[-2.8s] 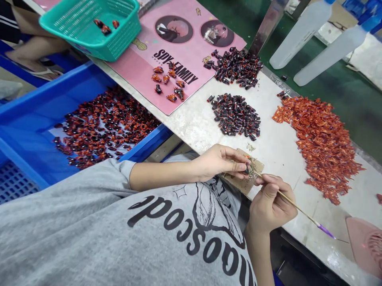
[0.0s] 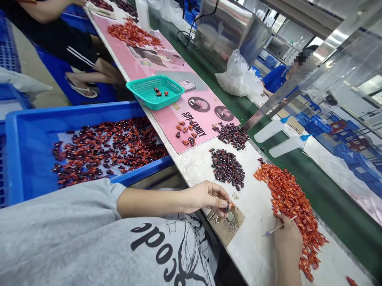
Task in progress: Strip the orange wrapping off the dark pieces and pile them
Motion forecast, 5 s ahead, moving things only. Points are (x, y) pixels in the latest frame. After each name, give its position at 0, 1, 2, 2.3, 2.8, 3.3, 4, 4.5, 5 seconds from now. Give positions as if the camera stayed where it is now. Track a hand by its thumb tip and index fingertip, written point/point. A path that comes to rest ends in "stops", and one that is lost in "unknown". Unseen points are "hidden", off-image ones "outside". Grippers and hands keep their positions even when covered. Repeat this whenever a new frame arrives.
wooden stick with purple tip: (281, 226) (250, 255) (247, 251) (246, 239) (246, 228) (265, 261) (246, 247) (246, 250) (247, 250)
small dark plastic piece: (227, 207) (235, 216) (225, 211) (228, 209) (233, 203) (239, 211) (241, 216) (237, 225) (239, 221)
small orange plastic piece: hidden (244, 218) (246, 218) (243, 215) (241, 206) (243, 215) (244, 222) (243, 233) (237, 217)
left hand: (232, 208)/(229, 204) (238, 215)/(235, 211) (240, 224)/(241, 218) (243, 219)/(240, 212) (243, 208)/(239, 205) (242, 224)/(239, 210) (240, 223)/(238, 226) (234, 237)/(222, 233) (237, 223)/(228, 218)
right hand: (277, 217)/(274, 217) (242, 220)/(251, 243) (238, 224)/(247, 224) (231, 216)/(246, 214) (236, 205)/(240, 204) (267, 236)/(236, 209) (240, 224)/(226, 218) (234, 234)/(227, 232) (255, 262)/(230, 239)

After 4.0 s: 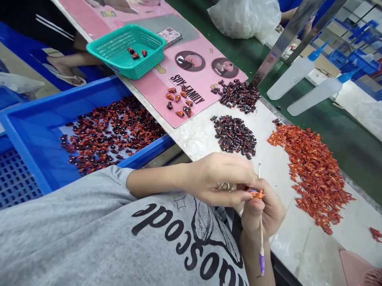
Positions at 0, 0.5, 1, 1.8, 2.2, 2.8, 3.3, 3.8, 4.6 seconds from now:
wooden stick with purple tip: (261, 222) (262, 224) (263, 224) (296, 220) (274, 221) (267, 212) (276, 225) (273, 228) (281, 233)
small dark plastic piece: (252, 191) (251, 202) (252, 195) (201, 128) (189, 113) stops
small orange plastic piece: (258, 195) (257, 207) (249, 190) hidden hidden hidden hidden hidden hidden
small dark plastic piece: hidden hidden hidden hidden hidden (227, 144) (238, 167) (240, 180) (239, 187)
left hand: (252, 198)/(250, 200) (247, 209)/(232, 207) (249, 197)/(238, 191) (193, 105)/(197, 105) (218, 134)/(220, 134) (224, 147)/(232, 141) (241, 174)/(245, 167) (246, 184)/(252, 174) (245, 195)/(247, 184)
right hand: (252, 199)/(236, 190) (245, 209)/(238, 204) (274, 242)/(243, 210) (327, 225)/(285, 203) (267, 194)/(250, 195) (257, 186)/(244, 192) (272, 193)/(253, 194) (283, 205)/(254, 199) (287, 206)/(254, 205)

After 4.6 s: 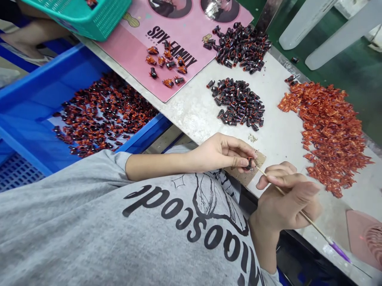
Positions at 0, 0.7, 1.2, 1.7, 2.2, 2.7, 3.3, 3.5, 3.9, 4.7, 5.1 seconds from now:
wooden stick with purple tip: (301, 213) (294, 216) (346, 209) (319, 179) (289, 203) (284, 201) (275, 197) (274, 192) (281, 182) (290, 206) (291, 195)
small dark plastic piece: (249, 164) (249, 167) (243, 159) (248, 159) (257, 161) (256, 157) (248, 162) (249, 157) (255, 157) (262, 183) (257, 163)
small orange plastic piece: hidden hidden hidden hidden (268, 161) (261, 160) (252, 165) (253, 160) (257, 151) (259, 176) (256, 153)
left hand: (256, 173)/(257, 160) (259, 180)/(258, 165) (250, 168)/(247, 156) (257, 163)/(252, 153) (265, 162)/(263, 153) (266, 168)/(260, 154) (266, 170)/(250, 165) (268, 165)/(251, 156) (257, 145)/(255, 143) (267, 196)/(246, 183) (254, 151)/(252, 165)
right hand: (311, 183)/(267, 183) (302, 185)/(262, 181) (354, 175)/(333, 167) (309, 157)/(305, 154) (263, 163)/(278, 159) (248, 164)/(266, 159) (243, 162)/(248, 166) (241, 159)/(250, 158) (237, 154)/(256, 145) (250, 170)/(253, 178) unknown

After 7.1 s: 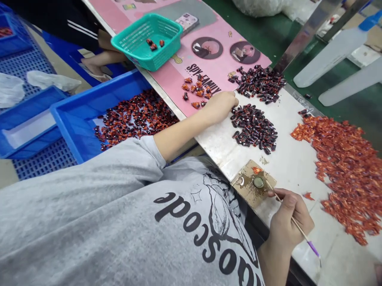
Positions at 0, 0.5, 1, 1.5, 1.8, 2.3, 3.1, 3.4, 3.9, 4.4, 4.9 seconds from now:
wooden stick with purple tip: (291, 218) (288, 215) (285, 221) (314, 224) (306, 223) (304, 231) (315, 240) (317, 244) (321, 245) (326, 236) (299, 227)
small dark plastic piece: hidden hidden (248, 135) (258, 176) (260, 179) (258, 181) (262, 189) (263, 192) (262, 191) (257, 186) (271, 195)
left hand: (228, 108)/(234, 110) (239, 123)/(242, 126) (255, 137)/(253, 134) (262, 178)/(261, 170) (266, 180)/(265, 172) (265, 184)/(265, 175) (270, 193)/(270, 182) (271, 196)/(273, 186) (269, 194)/(269, 184) (264, 190)/(263, 179) (276, 199)/(278, 190)
right hand: (290, 193)/(273, 191) (275, 193)/(262, 195) (263, 193)/(258, 192) (289, 193)/(283, 190) (282, 192)/(277, 189) (271, 194)/(270, 192) (285, 200)/(282, 197) (283, 200)/(280, 198) (304, 211)/(290, 201) (315, 206)/(323, 204) (279, 200)/(278, 200)

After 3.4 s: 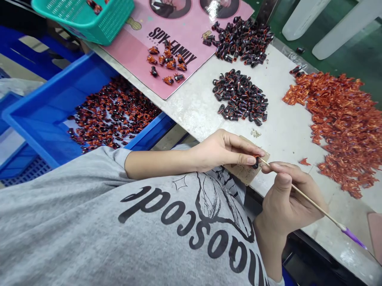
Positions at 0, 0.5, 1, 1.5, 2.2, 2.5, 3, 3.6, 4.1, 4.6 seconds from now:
wooden stick with purple tip: (316, 207) (321, 207) (326, 196) (297, 192) (298, 196) (292, 193) (289, 186) (287, 193) (284, 191) (285, 178)
small dark plastic piece: (255, 163) (254, 163) (248, 158) (264, 165) (277, 160) (277, 162) (276, 155) (269, 165) (266, 168) (268, 157)
small orange plastic piece: hidden hidden hidden (272, 171) (292, 169) (285, 168) (280, 157) (274, 167) (272, 169) (270, 149)
left hand: (264, 166)/(266, 155) (262, 164)/(261, 153) (256, 161)/(254, 150) (270, 168)/(272, 158) (284, 163)/(290, 157) (283, 169)/(290, 169) (292, 170)/(280, 156) (278, 168)/(269, 168) (280, 183)/(260, 167) (269, 155)/(266, 142)
right hand: (278, 167)/(274, 166) (301, 175)/(286, 168) (314, 170)/(322, 166) (275, 170)/(274, 170) (285, 171)/(294, 168) (274, 171)/(296, 166) (265, 157)/(281, 153) (261, 162)/(269, 162) (253, 164)/(271, 156) (247, 149)/(275, 139)

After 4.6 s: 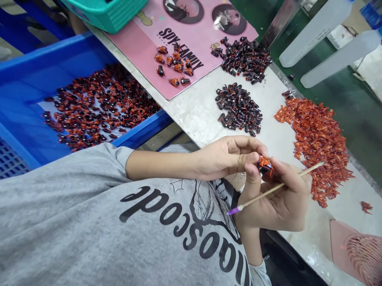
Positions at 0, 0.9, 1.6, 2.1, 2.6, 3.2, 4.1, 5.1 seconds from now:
wooden stick with purple tip: (276, 188) (280, 188) (276, 192) (281, 188) (279, 211) (270, 205) (271, 207) (269, 198)
small dark plastic piece: (263, 169) (268, 177) (263, 180) (262, 175) (260, 165) (258, 173) (259, 177) (254, 168)
small orange plastic piece: (266, 163) (269, 170) (263, 174) (263, 168) (266, 168) (264, 175) (264, 179) (258, 171)
left hand: (266, 169)/(262, 156) (270, 184)/(264, 160) (266, 182)/(259, 166) (267, 160)/(261, 163) (258, 175)/(262, 169) (254, 176)/(244, 177) (253, 179)/(240, 180) (266, 182)/(254, 172)
right hand: (246, 159)/(271, 155) (250, 167)/(267, 152) (254, 166)/(262, 161) (236, 173)/(282, 151) (277, 175)/(244, 174) (262, 178)/(241, 173) (267, 183)/(244, 189) (265, 167)/(239, 171)

